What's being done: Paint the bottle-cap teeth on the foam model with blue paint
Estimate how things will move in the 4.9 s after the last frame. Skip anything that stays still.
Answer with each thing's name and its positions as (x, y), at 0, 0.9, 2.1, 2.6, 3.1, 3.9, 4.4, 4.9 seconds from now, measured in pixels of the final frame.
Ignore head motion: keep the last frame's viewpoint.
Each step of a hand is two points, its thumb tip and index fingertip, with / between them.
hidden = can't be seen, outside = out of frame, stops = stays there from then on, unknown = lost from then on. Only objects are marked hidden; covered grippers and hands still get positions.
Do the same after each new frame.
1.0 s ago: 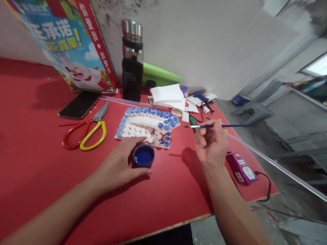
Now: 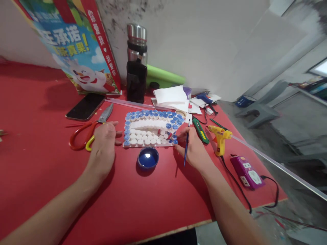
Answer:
blue paintbrush: (186, 146) (255, 124) (194, 125) (190, 126) stops
blue and white foam teeth model: (153, 129) (145, 126) stops
right hand: (175, 144)/(181, 136) (222, 118)/(206, 121) (173, 126)/(173, 131) (170, 127)/(169, 132) (169, 128)/(168, 132) (169, 127)/(167, 131) (170, 127)/(169, 132) (171, 127)/(170, 133)

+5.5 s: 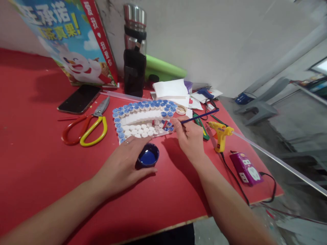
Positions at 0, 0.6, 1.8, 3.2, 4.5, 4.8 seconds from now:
blue paintbrush: (196, 118) (192, 117) (194, 115) (191, 115) (186, 133) (184, 133)
left hand: (155, 167)/(153, 138) (156, 166)/(154, 138) (155, 168)/(154, 139) (155, 169)/(154, 139) (151, 161)/(149, 147) (151, 160)/(149, 147)
right hand: (174, 120)/(173, 126) (172, 120)/(171, 127) (173, 121)/(173, 125) (172, 122)/(172, 124) (159, 146)/(158, 149) (159, 146)/(157, 149)

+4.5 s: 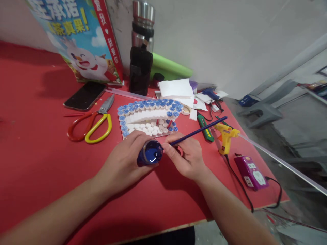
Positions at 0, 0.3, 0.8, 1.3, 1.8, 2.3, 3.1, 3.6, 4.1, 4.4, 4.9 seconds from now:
blue paintbrush: (193, 133) (191, 134) (207, 130) (209, 118) (199, 117) (201, 117) (197, 118) (195, 119) (195, 118) (195, 118) (200, 117)
right hand: (165, 146)/(164, 149) (165, 146)/(163, 148) (177, 139)/(175, 145) (185, 122)/(184, 125) (179, 123)/(177, 126) (179, 123)/(178, 126) (177, 123)/(175, 126) (176, 124)/(174, 125) (177, 125)/(175, 127) stops

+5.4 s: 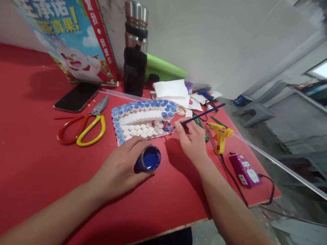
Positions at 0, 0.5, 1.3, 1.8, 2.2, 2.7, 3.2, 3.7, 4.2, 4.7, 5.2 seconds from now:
blue paintbrush: (198, 116) (198, 115) (198, 116) (200, 117) (201, 116) (198, 118) (196, 117) (205, 121) (198, 123) (195, 122) (193, 122)
left hand: (153, 166)/(153, 148) (153, 167)/(154, 148) (154, 167)/(152, 144) (153, 168)/(151, 142) (155, 169)/(148, 135) (154, 171)/(150, 136) (154, 170)/(150, 136) (154, 175)/(149, 135) (121, 134)/(128, 144) (114, 124)/(110, 118) (117, 123)/(112, 119)
right hand: (177, 124)/(176, 128) (179, 121)/(179, 127) (179, 121)/(178, 126) (179, 121)/(178, 126) (180, 121)/(179, 125) (178, 123)/(176, 127) (175, 123)/(174, 128) (198, 116)/(197, 126) (195, 115)/(193, 125) (196, 113)/(193, 123) (189, 117)/(190, 123)

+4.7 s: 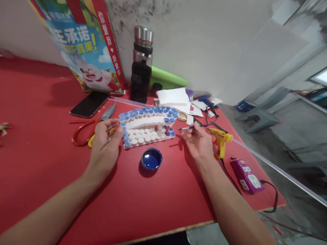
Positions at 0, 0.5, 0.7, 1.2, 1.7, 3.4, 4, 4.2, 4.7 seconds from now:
blue paintbrush: (196, 127) (194, 127) (194, 127) (206, 126) (203, 128) (217, 159) (156, 117) (153, 107) (143, 103)
left hand: (123, 127)/(119, 123) (125, 127)/(121, 124) (125, 127)/(121, 124) (146, 154)/(147, 140) (158, 174)/(155, 146) (134, 147)/(145, 145) (144, 168)/(147, 162) (134, 146)/(135, 161) (130, 136)/(136, 149)
right hand: (196, 118)/(193, 127) (190, 122)/(191, 128) (189, 124)/(191, 129) (201, 122)/(199, 125) (199, 125)/(197, 129) (169, 167)/(179, 159) (138, 131)/(134, 128) (145, 140)/(127, 125) (170, 151)/(156, 147)

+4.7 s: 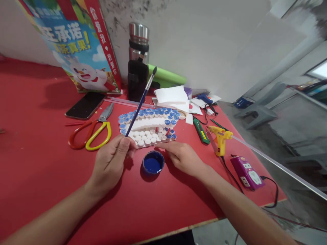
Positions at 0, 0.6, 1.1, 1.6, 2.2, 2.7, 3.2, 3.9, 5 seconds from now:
blue paintbrush: (141, 103) (144, 106) (145, 106) (145, 107) (148, 109) (149, 113) (148, 112) (153, 115) (210, 123)
left hand: (128, 138)/(135, 151) (128, 140)/(135, 151) (129, 140)/(135, 151) (131, 140)/(136, 151) (133, 140)/(137, 152) (135, 140)/(138, 153) (134, 139)/(138, 151) (136, 141)/(139, 155) (155, 177)/(153, 157)
right hand: (170, 151)/(155, 148) (172, 156)/(160, 151) (169, 155)/(155, 147) (174, 160)/(162, 153) (174, 163)/(168, 158) (165, 162)/(162, 149) (173, 167)/(165, 153) (218, 220)/(205, 212) (216, 110)/(213, 124)

